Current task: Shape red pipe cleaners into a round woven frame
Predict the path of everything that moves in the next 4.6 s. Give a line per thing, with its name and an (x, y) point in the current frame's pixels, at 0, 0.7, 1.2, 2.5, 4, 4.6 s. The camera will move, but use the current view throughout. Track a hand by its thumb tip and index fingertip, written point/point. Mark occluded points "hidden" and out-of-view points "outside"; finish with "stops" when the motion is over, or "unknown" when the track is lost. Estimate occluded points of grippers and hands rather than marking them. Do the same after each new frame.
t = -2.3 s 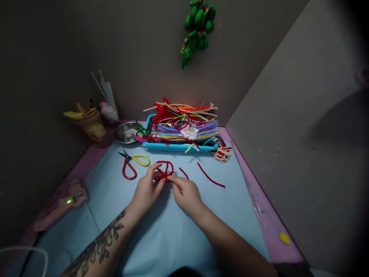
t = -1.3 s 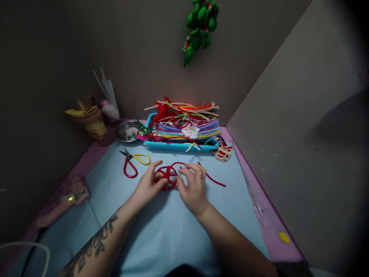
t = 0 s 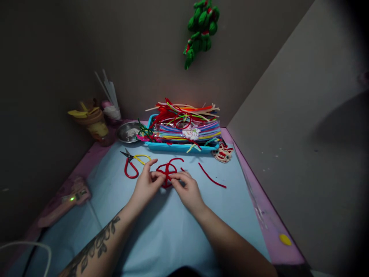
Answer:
left hand: (166, 175)/(158, 161) (168, 178)/(162, 162) (168, 179)/(164, 163) (168, 179)/(164, 163) (167, 177)/(167, 177) (168, 178)/(164, 172)
right hand: (172, 180)/(169, 179) (173, 180)/(169, 182) (173, 178)/(171, 182) (173, 178)/(172, 182) (181, 175)/(178, 179) (179, 178)/(177, 175)

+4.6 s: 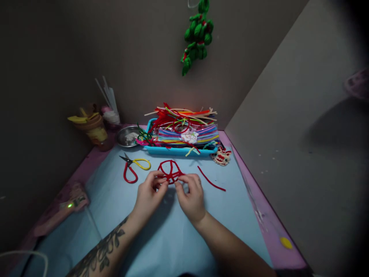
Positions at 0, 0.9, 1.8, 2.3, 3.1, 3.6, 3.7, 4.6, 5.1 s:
round red pipe cleaner frame: (170, 172) (169, 175) (171, 181) (166, 185) (173, 177) (174, 177) (175, 178) (177, 179) (171, 176)
left hand: (168, 182)/(164, 176) (170, 177)/(159, 165) (169, 185)/(164, 169) (159, 169)/(166, 165) (170, 179)/(172, 180) (175, 181)/(170, 186) (175, 182)/(170, 186) (164, 173)/(162, 170) (172, 180)/(165, 167)
right hand: (178, 181)/(177, 179) (176, 181)/(174, 183) (177, 183)/(172, 181) (173, 185)/(175, 189) (180, 176)/(180, 183) (182, 173)/(181, 179) (182, 173)/(178, 174) (179, 180)/(180, 184) (178, 180)/(176, 176)

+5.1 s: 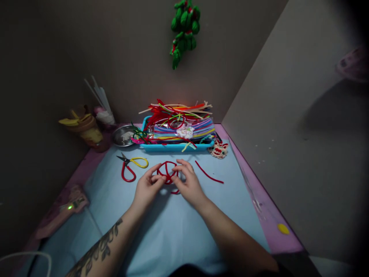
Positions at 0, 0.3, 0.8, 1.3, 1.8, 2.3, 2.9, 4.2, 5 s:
round red pipe cleaner frame: (167, 173) (165, 171) (165, 171) (162, 174) (165, 179) (167, 179) (164, 177) (161, 172) (159, 171)
left hand: (168, 177)/(161, 164) (162, 173)/(155, 162) (165, 175)/(155, 161) (163, 174)/(153, 162) (166, 176)/(158, 164) (164, 175)/(157, 163) (162, 174)/(155, 164) (162, 174)/(154, 162) (161, 174)/(152, 160)
right hand: (174, 176)/(173, 173) (176, 175)/(175, 171) (174, 178)/(172, 180) (180, 174)/(175, 174) (178, 174)/(177, 175) (179, 175)/(177, 169) (171, 182)/(164, 181) (170, 182)/(166, 183) (170, 181)/(171, 182)

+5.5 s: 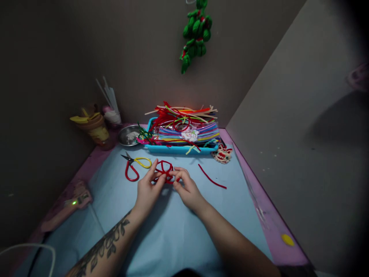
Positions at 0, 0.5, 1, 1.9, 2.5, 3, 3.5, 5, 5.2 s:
round red pipe cleaner frame: (164, 172) (164, 174) (166, 174) (167, 172) (169, 172) (170, 177) (175, 169) (170, 174) (170, 174)
left hand: (164, 175)/(156, 159) (166, 180)/(165, 163) (166, 174)/(153, 159) (170, 178)/(158, 159) (170, 179)/(160, 159) (165, 175)/(155, 157) (165, 177)/(160, 174) (169, 179)/(164, 174) (170, 180)/(164, 175)
right hand: (174, 182)/(175, 184) (175, 178)/(179, 180) (179, 174)/(179, 171) (179, 176)/(180, 184) (177, 175)/(181, 183) (174, 178)/(173, 180) (177, 176)/(177, 177) (176, 181)/(174, 184) (177, 181)/(173, 183)

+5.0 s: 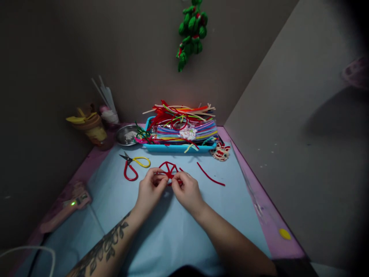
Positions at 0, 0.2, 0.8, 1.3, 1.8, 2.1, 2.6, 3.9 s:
left hand: (168, 178)/(162, 173) (168, 178)/(163, 173) (165, 176)/(160, 168) (166, 175)/(156, 160) (166, 173)/(151, 161) (165, 172)/(152, 163) (165, 173)/(157, 166) (171, 178)/(157, 161)
right hand: (175, 179)/(172, 183) (175, 179)/(172, 182) (177, 176)/(173, 177) (178, 178)/(172, 177) (171, 182)/(168, 179) (170, 182)/(164, 177) (172, 180)/(166, 177) (175, 176)/(170, 175)

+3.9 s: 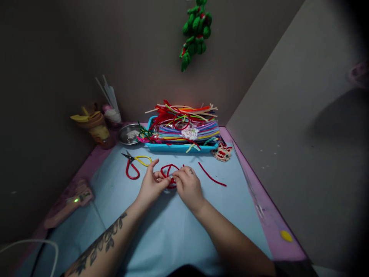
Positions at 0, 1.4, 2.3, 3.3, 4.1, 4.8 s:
round red pipe cleaner frame: (170, 176) (167, 174) (168, 171) (172, 168) (165, 170) (169, 181)
right hand: (177, 175)/(172, 175) (171, 178)/(173, 182) (171, 178)/(172, 179) (176, 172)/(178, 174) (179, 174)/(178, 173) (175, 179)/(174, 181)

